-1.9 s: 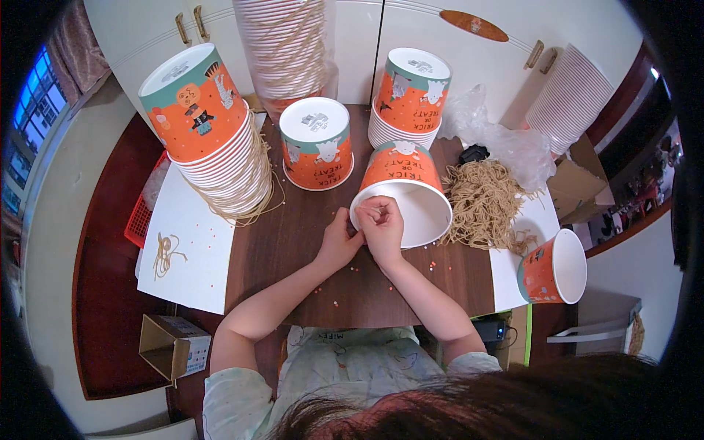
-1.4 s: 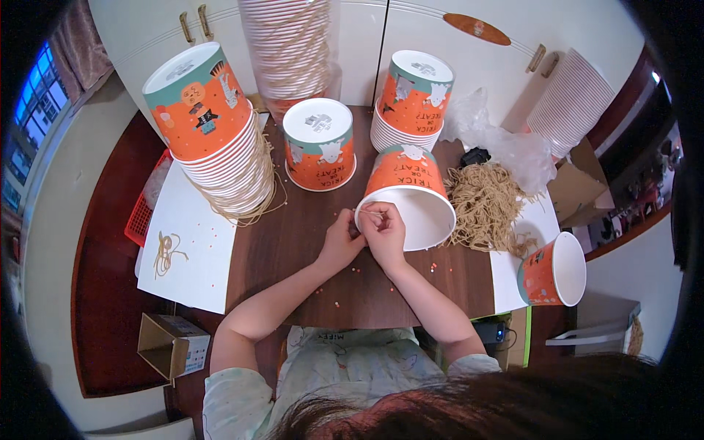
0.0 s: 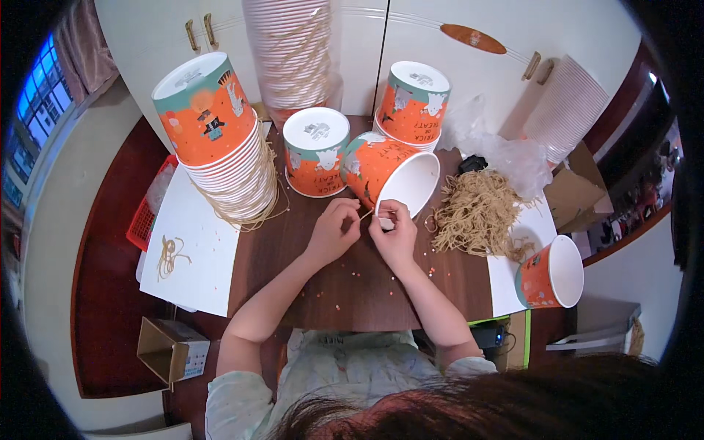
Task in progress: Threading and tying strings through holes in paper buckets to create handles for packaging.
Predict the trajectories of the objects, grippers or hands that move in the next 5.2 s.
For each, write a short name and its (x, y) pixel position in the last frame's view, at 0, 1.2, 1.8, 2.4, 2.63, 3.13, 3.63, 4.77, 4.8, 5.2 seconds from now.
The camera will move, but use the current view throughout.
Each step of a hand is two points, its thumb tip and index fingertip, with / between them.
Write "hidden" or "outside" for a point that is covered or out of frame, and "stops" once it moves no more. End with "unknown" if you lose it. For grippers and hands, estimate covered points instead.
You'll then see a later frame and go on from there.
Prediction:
orange trick-or-treat paper bucket: (389, 176) (401, 195) (395, 198) (405, 195) stops
tan twine string: (366, 214) (363, 203) (382, 190) (391, 196) (385, 200) (370, 209) (367, 202) stops
left hand: (356, 221)/(353, 217) (337, 172)/(342, 173) (374, 196)/(376, 191) (383, 199)/(387, 197) (375, 196)/(377, 193) (364, 209)/(368, 181) (365, 200)/(364, 174) (358, 205)/(362, 198) (358, 205)/(363, 198) (366, 208)/(366, 200)
right hand: (374, 217)/(383, 205) (387, 228)/(381, 194) (396, 193)/(381, 166) (395, 200)/(391, 190) (393, 203)/(393, 197) (375, 215)/(380, 200) (373, 209)/(372, 194) (375, 204)/(379, 195) stops

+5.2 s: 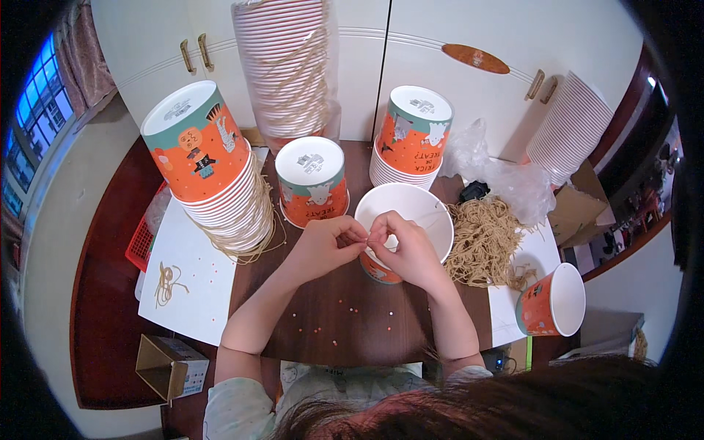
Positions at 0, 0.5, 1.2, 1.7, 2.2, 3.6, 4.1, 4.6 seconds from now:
left hand: (363, 246)/(363, 238) (360, 241)/(357, 229) (361, 235)/(359, 221) (365, 237)/(359, 221) (363, 243)/(362, 239) (368, 241)/(368, 242) (365, 239)/(363, 240) (366, 247)/(366, 235)

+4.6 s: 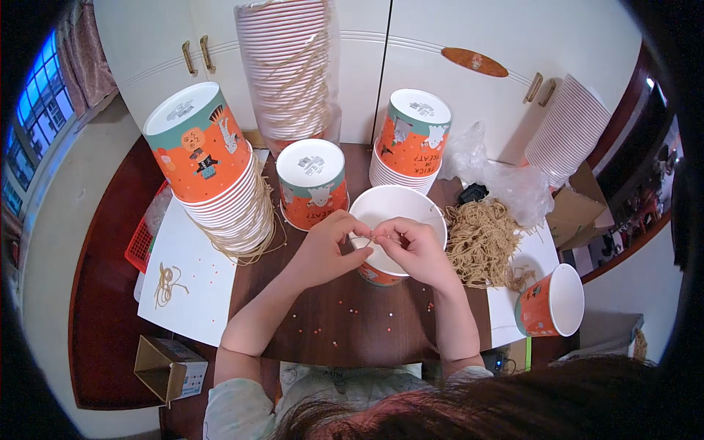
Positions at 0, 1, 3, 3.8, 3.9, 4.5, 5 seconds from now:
orange trick-or-treat paper bucket: (396, 233) (395, 234) (302, 72) (193, 134) (193, 136) stops
tan twine string: (371, 239) (377, 245) (309, 274) (233, 257) (233, 258) hidden hidden
orange trick-or-treat paper bucket: (312, 184) (312, 184) (312, 184) (312, 184) (312, 184) (312, 184) (343, 195)
left hand: (367, 249)/(366, 236) (356, 249)/(355, 243) (252, 186)/(234, 193) (165, 179)/(154, 160) (187, 170)/(151, 151) (264, 199)/(250, 171) (298, 189)/(297, 184)
right hand: (379, 241)/(378, 235) (392, 242)/(400, 234) (347, 328)/(324, 309) (247, 258)/(236, 245) (245, 261)/(235, 247) (315, 304)/(302, 292) (385, 249)/(408, 220)

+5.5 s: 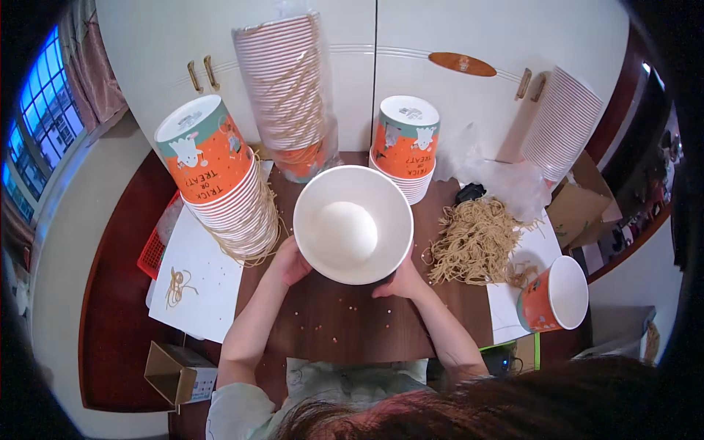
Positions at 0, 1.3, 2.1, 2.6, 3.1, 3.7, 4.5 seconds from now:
orange trick-or-treat paper bucket: (353, 225) (324, 281) (341, 292) (342, 291) (345, 290) (345, 289) (346, 280)
left hand: (309, 229)/(323, 224) (299, 254)/(300, 238) (331, 287)/(331, 281) (336, 291)/(327, 279) (336, 291)/(329, 281) (336, 287)/(328, 278) (314, 260)/(314, 250)
right hand: (369, 293)/(396, 225) (351, 316)/(348, 287) (357, 327)/(348, 303) (348, 330)/(343, 288) (354, 330)/(346, 302) (353, 327)/(347, 297) (405, 244)/(409, 227)

